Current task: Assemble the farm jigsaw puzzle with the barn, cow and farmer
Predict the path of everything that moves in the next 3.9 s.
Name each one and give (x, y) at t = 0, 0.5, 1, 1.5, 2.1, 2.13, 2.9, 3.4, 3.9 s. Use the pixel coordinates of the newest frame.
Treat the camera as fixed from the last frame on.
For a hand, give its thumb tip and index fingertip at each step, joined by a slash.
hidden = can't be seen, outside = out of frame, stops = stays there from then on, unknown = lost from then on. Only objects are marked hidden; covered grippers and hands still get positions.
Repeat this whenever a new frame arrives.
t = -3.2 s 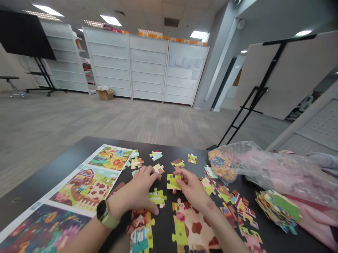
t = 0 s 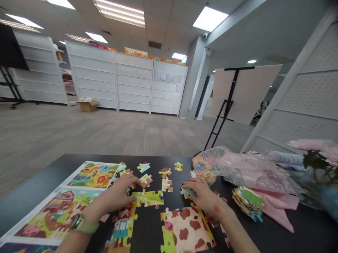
light blue puzzle piece: (187, 192) (176, 185) (145, 187) (146, 190) stops
green puzzle piece with white sheep: (178, 167) (178, 167) (178, 167) (178, 167) (178, 165) (178, 165) (175, 168) (158, 188) (157, 191)
joined farmer puzzle section: (122, 226) (121, 233) (121, 233) (127, 231) stops
left hand: (132, 200)/(141, 188) (132, 208)/(135, 197) (130, 209)/(139, 190) (131, 212)/(144, 197) (135, 189)/(143, 183) (135, 189)/(143, 182) (145, 206)/(148, 191) (145, 202)/(152, 186) (146, 205)/(154, 191)
right hand: (194, 197)/(182, 188) (179, 185)/(173, 182) (148, 184)/(144, 183) (148, 187)/(145, 190) (174, 162)/(174, 159) (175, 163)/(176, 159) (175, 167)/(175, 163) (164, 184)/(150, 181) (169, 179)/(159, 176)

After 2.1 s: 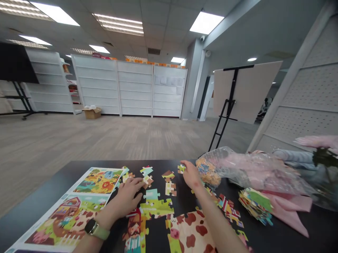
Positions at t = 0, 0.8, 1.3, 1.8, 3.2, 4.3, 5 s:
green grass puzzle piece: (165, 207) (165, 207) (165, 207) (165, 207) (151, 203) (160, 201) (160, 201)
light green meadow puzzle piece: (149, 209) (149, 209) (149, 209) (149, 209) (141, 203) (148, 203) (148, 203)
light blue puzzle piece: (152, 195) (152, 195) (152, 195) (152, 195) (145, 192) (151, 190) (151, 190)
green puzzle piece with white sheep: (181, 168) (178, 171) (161, 192) (160, 195) (163, 202) (173, 198) (173, 198)
fence puzzle piece: (171, 189) (171, 189) (169, 187) (168, 185) (172, 183) (179, 181) (164, 185)
left hand: (139, 193)/(146, 187) (149, 211)/(151, 196) (149, 207)/(155, 191) (150, 210)/(157, 195) (144, 206)/(151, 188) (150, 196)/(155, 189) (147, 182)/(148, 179)
right hand: (178, 166)/(178, 162) (178, 170)/(178, 166) (167, 188)/(153, 185) (172, 183)/(162, 180) (176, 201)/(166, 202) (180, 189)/(178, 174) (170, 187)/(166, 174)

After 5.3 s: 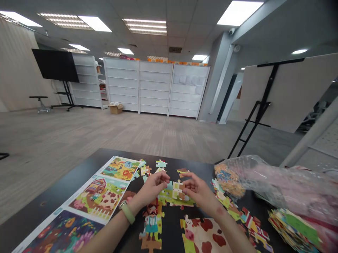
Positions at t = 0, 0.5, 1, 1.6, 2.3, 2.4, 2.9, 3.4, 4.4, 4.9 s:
fence puzzle piece: (178, 190) (175, 187) (176, 188) (174, 191) (198, 178) (198, 178) (198, 177) (197, 177) hidden hidden
brown and green puzzle piece: (183, 172) (183, 172) (183, 172) (183, 172) (183, 172) (183, 172) (183, 172) (183, 172) (185, 182) (185, 182)
left hand: (168, 184)/(169, 180) (174, 195)/(178, 182) (174, 195)/(179, 181) (173, 193)/(175, 186) (154, 174)/(156, 168) (156, 181)/(161, 171) (161, 177)/(158, 172) (156, 176)/(162, 169) (166, 202)/(172, 185) (164, 202)/(170, 185)
right hand: (183, 189)/(180, 177) (180, 188)/(178, 180) (179, 186)/(179, 181) (178, 188)/(179, 191) (201, 172)/(202, 170) (201, 172)/(202, 170) (200, 175)/(196, 172) (204, 177)/(197, 171) (190, 185)/(183, 176) (191, 188)/(183, 179)

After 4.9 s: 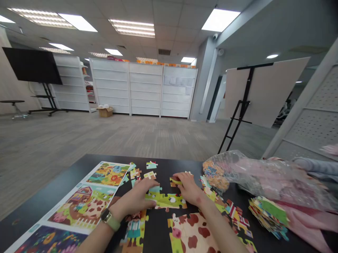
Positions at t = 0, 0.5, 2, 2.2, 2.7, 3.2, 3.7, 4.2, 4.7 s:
green grass puzzle piece: (164, 201) (158, 193) hidden hidden hidden (158, 192) stops
light green meadow puzzle piece: (152, 200) (147, 192) hidden hidden hidden (147, 192) stops
light blue puzzle piece: (155, 189) (151, 183) hidden hidden (149, 181) stops
green puzzle piece with white sheep: (176, 201) (170, 192) hidden hidden (170, 191) stops
brown and green puzzle piece: (175, 181) (179, 182) (161, 187) (160, 186) (165, 208) (160, 233) (161, 234) (162, 225) (161, 227)
left hand: (154, 203)/(160, 186) (150, 196)/(156, 182) (161, 189)/(158, 174) (157, 182)/(154, 171) (165, 204)/(169, 196) (159, 224)/(169, 225) (161, 233)/(168, 221) (163, 243)/(167, 220) (159, 238)/(160, 218)
right hand: (181, 186)/(173, 178) (183, 180)/(176, 173) (166, 185)/(170, 195) (164, 191)/(166, 201) (178, 171)/(174, 183) (176, 175)/(174, 184) (176, 176)/(174, 184) (178, 174)/(175, 182) (180, 173)/(176, 181)

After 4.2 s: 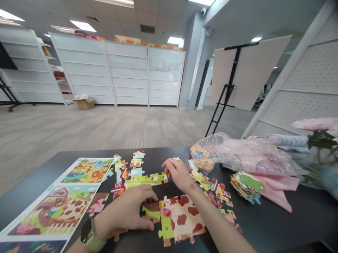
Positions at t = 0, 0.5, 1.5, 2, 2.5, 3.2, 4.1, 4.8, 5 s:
brown and green puzzle piece: (152, 212) (151, 214) (172, 160) (178, 174) stops
green and pale pink puzzle piece: hidden hidden hidden hidden (194, 172) (157, 185) (155, 178) (145, 183) (144, 183)
left hand: (152, 230)/(155, 207) (147, 226)/(148, 207) (154, 198)/(159, 189) (158, 226)/(168, 223) (150, 205)/(157, 204) (158, 190)/(152, 179) (156, 182)/(146, 185) (151, 181)/(145, 180) (151, 183)/(146, 178)
right hand: (165, 161)/(163, 170) (167, 160)/(164, 169) (175, 161)/(171, 152) (191, 157)/(192, 155) (188, 168)/(189, 167) (166, 178)/(166, 176) (151, 182)/(154, 183) (186, 177)/(186, 172) (202, 176)/(199, 168)

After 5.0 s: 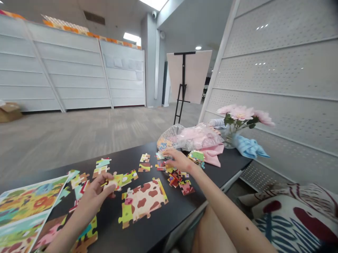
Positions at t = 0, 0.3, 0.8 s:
green and pale pink puzzle piece: (111, 186) (124, 190) (121, 204)
pink pig puzzle piece: (186, 188) (185, 189) (165, 212)
left hand: (118, 182)/(113, 180) (124, 187)/(123, 179) (121, 206)/(122, 195)
right hand: (167, 162)/(164, 157) (190, 199)/(185, 192) (175, 216)/(166, 223)

